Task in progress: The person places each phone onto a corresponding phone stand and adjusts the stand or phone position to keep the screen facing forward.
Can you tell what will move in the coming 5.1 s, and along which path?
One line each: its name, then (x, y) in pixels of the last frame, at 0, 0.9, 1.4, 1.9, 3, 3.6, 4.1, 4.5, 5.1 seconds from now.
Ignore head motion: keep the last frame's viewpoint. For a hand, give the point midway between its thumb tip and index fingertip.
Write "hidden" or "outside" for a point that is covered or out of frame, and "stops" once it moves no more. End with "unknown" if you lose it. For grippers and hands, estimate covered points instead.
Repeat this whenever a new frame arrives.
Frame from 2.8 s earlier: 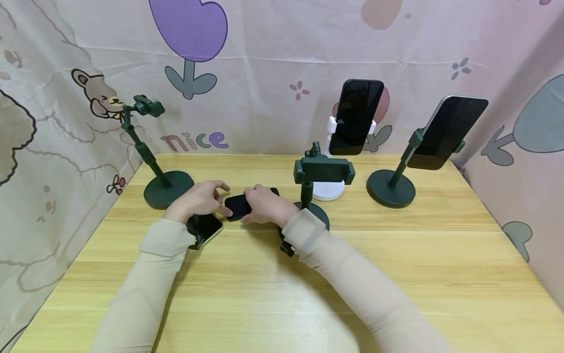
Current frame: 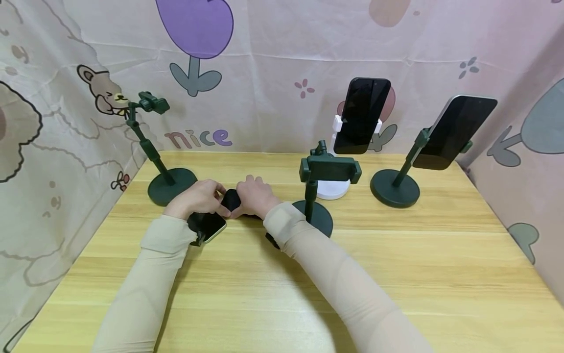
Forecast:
black smartphone: (241, 205) (242, 205) (243, 203) (244, 205) (245, 205) (248, 206) (252, 206) (255, 208) (261, 210)
left hand: (222, 203) (215, 188) (216, 191) (218, 189) (219, 180) stops
right hand: (228, 206) (227, 203) (227, 197) (226, 196) (228, 194) (232, 194) (237, 195) (241, 197) (245, 200)

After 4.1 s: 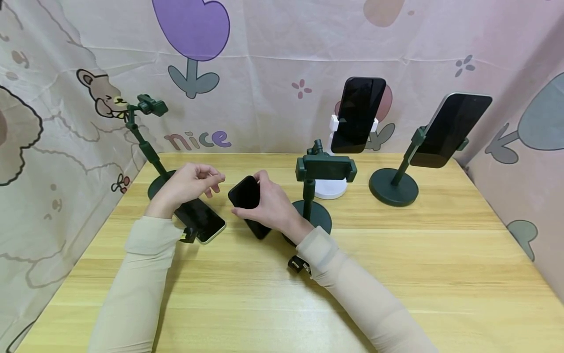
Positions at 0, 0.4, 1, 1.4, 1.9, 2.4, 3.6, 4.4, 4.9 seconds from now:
black smartphone: (250, 206) (254, 208) (259, 210) (259, 211) (258, 212) (259, 207) (262, 207) (278, 214) (285, 222)
left hand: (216, 180) (217, 180) (219, 181) (221, 182) (222, 183) (224, 184) (230, 185) (240, 190) (245, 193)
right hand: (236, 195) (239, 198) (244, 200) (244, 202) (242, 202) (243, 198) (244, 198) (258, 206) (266, 214)

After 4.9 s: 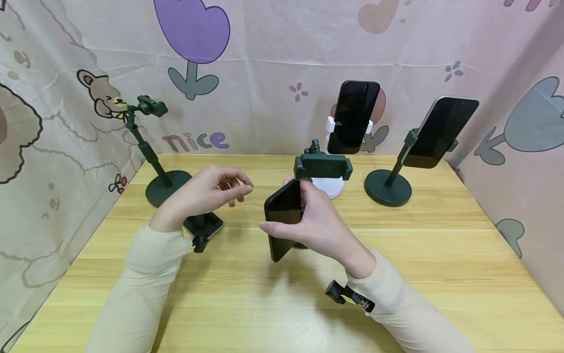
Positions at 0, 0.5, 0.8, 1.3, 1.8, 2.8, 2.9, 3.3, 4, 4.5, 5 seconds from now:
black smartphone: (284, 219) (290, 223) (293, 226) (296, 229) (305, 225) (348, 177) (351, 171) (364, 151) (382, 121) (374, 117) (363, 121)
left hand: (244, 192) (246, 193) (250, 194) (256, 197) (265, 200) (282, 181) (284, 179) (289, 177) (295, 173) stops
right hand: (265, 211) (271, 215) (274, 218) (278, 227) (287, 219) (336, 165) (341, 157) (355, 133) (387, 98) (377, 93) (361, 94)

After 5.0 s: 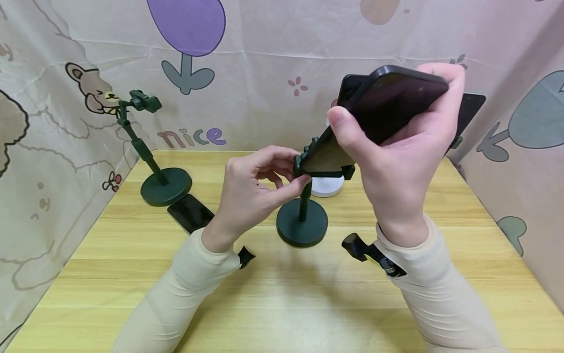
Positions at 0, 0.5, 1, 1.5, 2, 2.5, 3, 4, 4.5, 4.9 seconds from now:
black smartphone: (368, 120) (363, 115) (360, 117) (356, 121) (351, 122) (348, 122) (348, 124) (337, 145) (331, 157) (330, 161)
right hand: (367, 90) (363, 86) (358, 84) (349, 91) (341, 95) (338, 93) (337, 98) (323, 124) (318, 136) (346, 141)

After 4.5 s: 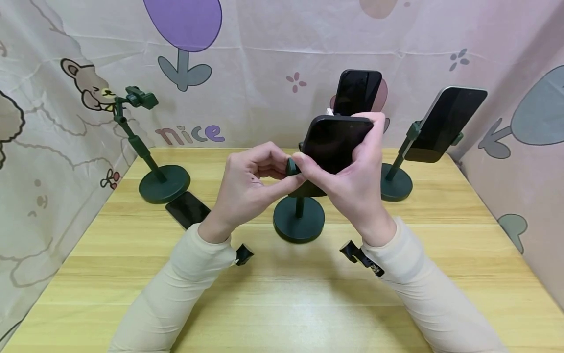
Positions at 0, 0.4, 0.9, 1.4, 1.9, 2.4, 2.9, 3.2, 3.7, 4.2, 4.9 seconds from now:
black smartphone: (328, 155) (327, 159) (323, 161) (320, 164) (321, 163) (321, 164) (320, 164) (318, 162) (313, 159) (309, 157) (303, 158)
left hand: (293, 175) (291, 176) (289, 174) (289, 175) (287, 175) (291, 172) (290, 174) (289, 171) (282, 166) (276, 162) (270, 161)
right hand: (315, 133) (343, 138) (325, 144) (321, 148) (342, 137) (323, 166) (305, 173) (304, 168) (301, 167) (299, 173) (295, 177)

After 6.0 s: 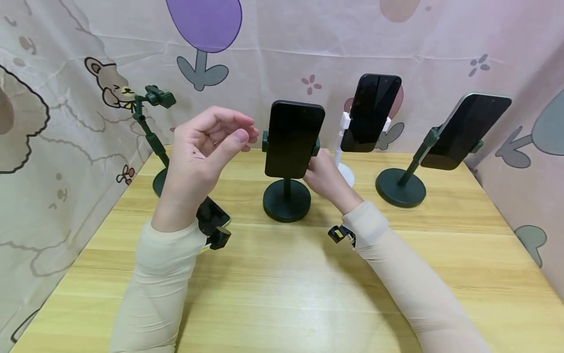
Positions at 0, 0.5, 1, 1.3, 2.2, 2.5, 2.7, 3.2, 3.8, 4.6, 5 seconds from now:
black smartphone: (293, 139) (286, 129) (282, 120) (281, 116) (279, 112) stops
dark green phone stand: (287, 173) (283, 163) (280, 155) (278, 152) stops
left hand: (242, 127) (243, 131) (245, 134) (246, 134) (250, 135) (253, 136) (254, 137) (256, 141) (260, 144) (260, 142) (249, 134)
right hand: (287, 158) (281, 152) (281, 146) (280, 143) (278, 142) (278, 141) (279, 142) (274, 143) (275, 149) (265, 162) (257, 165)

